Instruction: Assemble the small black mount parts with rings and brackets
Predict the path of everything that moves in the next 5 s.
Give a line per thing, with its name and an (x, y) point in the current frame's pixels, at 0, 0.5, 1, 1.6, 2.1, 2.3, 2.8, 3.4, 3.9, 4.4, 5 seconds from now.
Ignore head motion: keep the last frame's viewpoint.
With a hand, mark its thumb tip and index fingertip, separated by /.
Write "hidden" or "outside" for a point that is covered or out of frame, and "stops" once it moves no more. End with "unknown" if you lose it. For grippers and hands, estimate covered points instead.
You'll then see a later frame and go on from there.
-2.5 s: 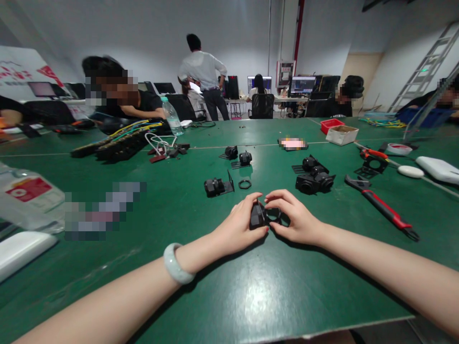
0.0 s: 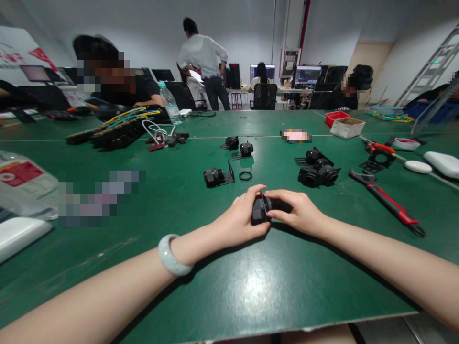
right hand: (271, 217)/(265, 198) (270, 210)/(264, 199) (276, 199)/(266, 196) (280, 216)/(269, 210) (279, 210)/(267, 202) (276, 209)/(265, 200) (274, 208)/(264, 199) (285, 216)/(272, 211) (282, 215)/(269, 210) (278, 213)/(267, 202) (272, 215)/(264, 200)

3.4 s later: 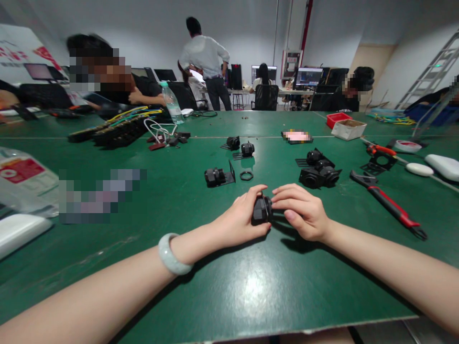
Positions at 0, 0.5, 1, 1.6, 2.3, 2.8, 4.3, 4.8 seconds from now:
right hand: (286, 216)/(273, 211) (283, 216)/(270, 211) (279, 213)/(268, 202) (273, 215)/(265, 200) (282, 222)/(272, 215) (280, 216)/(268, 205) (280, 218)/(270, 211) (275, 212)/(266, 201)

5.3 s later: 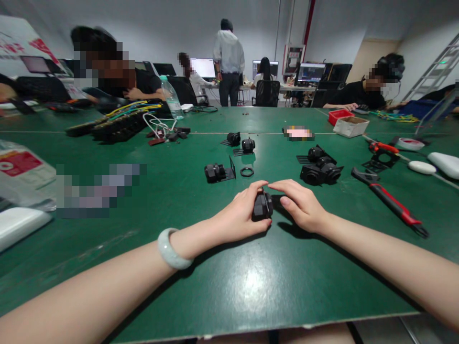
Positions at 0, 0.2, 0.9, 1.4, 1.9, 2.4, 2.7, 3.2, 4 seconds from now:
right hand: (282, 204)/(270, 192) (286, 212)/(272, 206) (278, 206)/(267, 196) (284, 209)/(271, 202) (278, 208)/(267, 195) (285, 217)/(272, 207) (283, 224)/(271, 219) (283, 215)/(270, 209) (277, 208)/(266, 193)

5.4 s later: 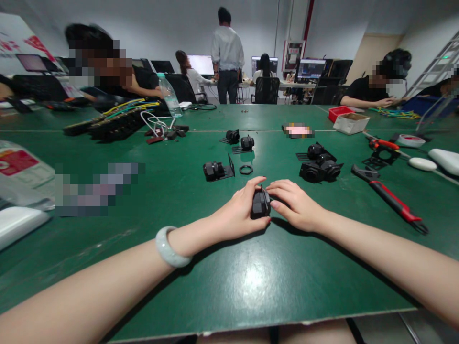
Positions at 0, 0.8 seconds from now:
right hand: (272, 207)/(266, 198) (280, 212)/(267, 201)

